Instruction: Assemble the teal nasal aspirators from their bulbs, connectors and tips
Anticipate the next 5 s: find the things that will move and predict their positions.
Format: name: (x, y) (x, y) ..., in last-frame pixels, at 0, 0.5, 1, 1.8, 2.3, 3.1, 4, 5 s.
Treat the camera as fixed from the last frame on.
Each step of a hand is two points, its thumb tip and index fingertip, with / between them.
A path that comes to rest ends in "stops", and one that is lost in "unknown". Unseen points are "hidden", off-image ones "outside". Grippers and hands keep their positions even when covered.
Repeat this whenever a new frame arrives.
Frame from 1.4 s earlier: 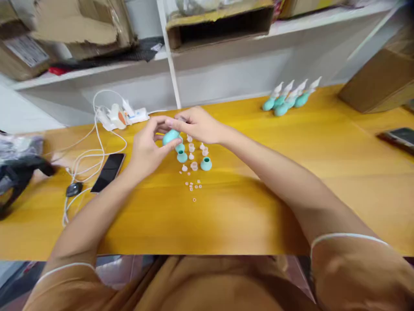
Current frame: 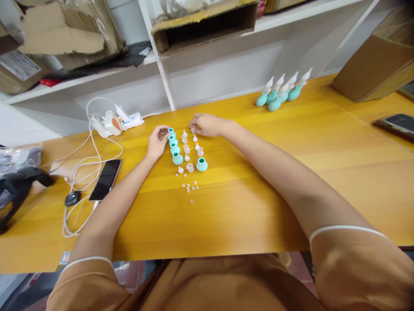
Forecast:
teal bulb: (261, 101) (261, 101) (258, 93) hidden hidden hidden (185, 192) (186, 193)
clear connector: (267, 91) hidden hidden (187, 187) (193, 195) (195, 197) (190, 189) (191, 191)
white nozzle tip: (270, 83) hidden hidden (192, 184) (198, 193) (204, 186) (199, 192) (198, 194)
left hand: (170, 134)/(168, 129) (165, 132)/(166, 129) (160, 130)/(160, 127) (201, 193)/(192, 189) (203, 198)/(195, 195) (196, 197)/(197, 198) (202, 200)/(197, 192) (202, 200)/(197, 191)
right hand: (195, 131)/(191, 130) (262, 72)/(250, 68) (268, 77)/(260, 78) (191, 184)/(198, 184) (199, 194)/(209, 201) (207, 186)/(219, 191) (201, 193)/(209, 198) (201, 197)/(206, 200)

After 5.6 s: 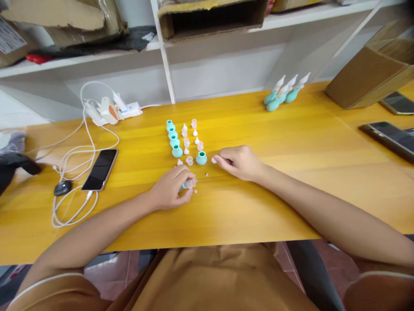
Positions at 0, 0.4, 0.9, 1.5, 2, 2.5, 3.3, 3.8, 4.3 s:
teal bulb: (184, 185) (187, 190) (196, 203) (203, 177) (227, 151) (225, 153) stops
clear connector: (192, 182) (198, 186) (212, 200) (247, 154) (243, 150) (236, 151) stops
left hand: (190, 188)/(192, 184) (186, 192)/(194, 184) (203, 214)/(207, 199) (206, 181)/(214, 169) (228, 152)/(230, 150) (225, 154)/(228, 149) (210, 157)/(214, 155) (212, 182)/(221, 179) (194, 194)/(204, 196)
right hand: (214, 158)/(226, 167) (216, 151)/(224, 158) (201, 214)/(214, 205) (230, 165)/(255, 160) (231, 159)/(243, 158) (235, 160)/(249, 156) (239, 157)/(236, 149) (280, 114)/(278, 96) (271, 110)/(264, 92)

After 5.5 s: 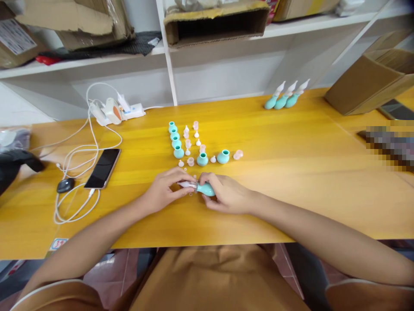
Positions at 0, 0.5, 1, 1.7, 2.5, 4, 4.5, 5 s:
teal bulb: (206, 189) (206, 192) (213, 188) (210, 193) (209, 186) (222, 133) (221, 140) (221, 140)
clear connector: (193, 186) (193, 188) (198, 188) (198, 192) (195, 183) (193, 170) (213, 142) (209, 145)
left hand: (193, 190)/(196, 183) (194, 194)/(195, 186) (193, 192)/(194, 188) (190, 184)/(183, 177) (185, 184)/(190, 179) (196, 172)/(193, 169) (211, 141)/(212, 142) (207, 145)/(209, 142)
right hand: (205, 196)/(201, 187) (207, 198)/(200, 189) (213, 198)/(208, 187) (209, 196)/(187, 183) (206, 192)/(199, 188) (220, 135)/(220, 130) (221, 144)/(215, 138) (224, 137)/(219, 130)

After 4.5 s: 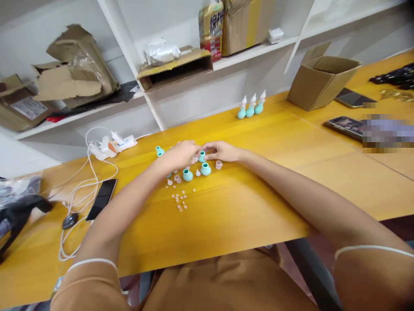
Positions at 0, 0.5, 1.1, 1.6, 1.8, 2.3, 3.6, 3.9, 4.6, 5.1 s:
white nozzle tip: hidden hidden (200, 147) (209, 136) (212, 147) (214, 157) stops
teal bulb: (241, 114) (241, 114) (241, 114) (241, 114) (241, 114) (241, 114) (174, 189) (171, 196) stops
clear connector: (243, 107) (243, 107) (243, 107) (243, 107) (243, 107) (243, 107) (185, 180) (180, 192) (179, 194) (179, 196)
white nozzle tip: (245, 100) (245, 100) (245, 100) (245, 100) (245, 100) (245, 100) (189, 175) (187, 180) (182, 191) (183, 193)
left hand: (194, 159)/(196, 159) (192, 163)/(194, 159) (201, 152)/(209, 140) (188, 152)/(192, 133) (170, 166)/(176, 154) (155, 184)/(159, 186) (172, 200)/(168, 184) (178, 198)/(177, 191) (181, 198)/(178, 196) (182, 200)/(179, 199)
right hand: (203, 160)/(199, 154) (205, 152)/(202, 147) (199, 153)/(196, 149) (210, 142)/(205, 140) (211, 149)/(209, 149) (216, 152)/(214, 146) (189, 183)/(179, 179) (190, 197)/(176, 196) (182, 193)/(186, 196) (182, 194)/(188, 197)

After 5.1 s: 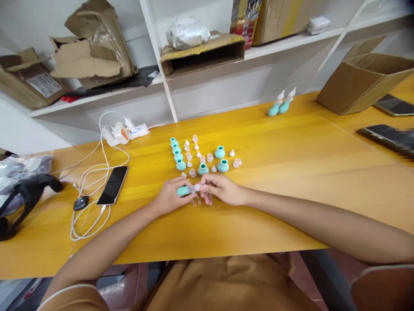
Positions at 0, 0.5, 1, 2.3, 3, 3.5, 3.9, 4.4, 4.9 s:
teal bulb: (183, 191) (182, 188) (180, 188) (183, 191) (175, 178) (200, 157) (219, 139) (217, 142) (217, 144)
clear connector: (192, 189) (192, 188) (189, 186) (194, 192) (185, 175) (224, 124) (228, 135) (227, 142) (226, 142)
white nozzle tip: (198, 187) (198, 184) (197, 190) (208, 149) stops
left hand: (196, 194)/(192, 193) (196, 195)/(190, 191) (198, 197)/(189, 189) (188, 196)/(193, 187) (183, 181)/(175, 169) (201, 164)/(199, 145) (214, 138)/(218, 136) (213, 143)/(217, 137) (181, 149)/(192, 145)
right hand: (199, 187)/(203, 191) (200, 184)/(203, 189) (196, 194)/(198, 195) (208, 149)/(208, 150) (177, 183)/(194, 179) (211, 113)/(226, 130) (222, 138)/(231, 136) (222, 146)/(231, 141) (281, 94)/(270, 92)

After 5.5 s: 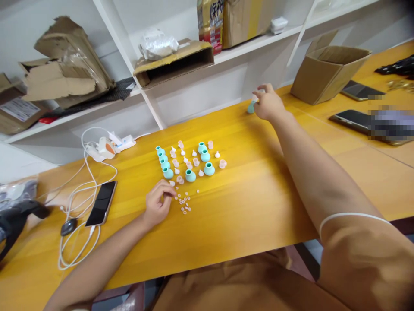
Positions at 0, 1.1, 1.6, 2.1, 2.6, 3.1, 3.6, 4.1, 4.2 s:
teal bulb: (252, 108) (155, 173) (158, 186) (166, 192) (177, 201) (152, 188) (150, 190) (172, 198) (172, 197)
clear connector: hidden (165, 162) (168, 179) (175, 186) (186, 196) (160, 181) (155, 180) (181, 195) (181, 194)
white nozzle tip: hidden (166, 155) (171, 165) (175, 176) (179, 186) (174, 184) (176, 182) (193, 142) (199, 134)
left hand: (169, 192)/(175, 197) (150, 175)/(158, 164) (174, 183)/(170, 184) (177, 192)/(174, 192) (183, 200)/(185, 199) (172, 188)/(162, 184) (170, 188)/(162, 185) (181, 199)/(182, 200) (180, 198)/(181, 199)
right hand: (255, 102)/(254, 93) (167, 160)/(155, 156) (164, 176)/(167, 169) (163, 180)/(168, 182) (162, 176)/(164, 185) (163, 173)/(162, 176) (160, 170)/(161, 175) (181, 135)/(183, 134) (190, 130)/(193, 126)

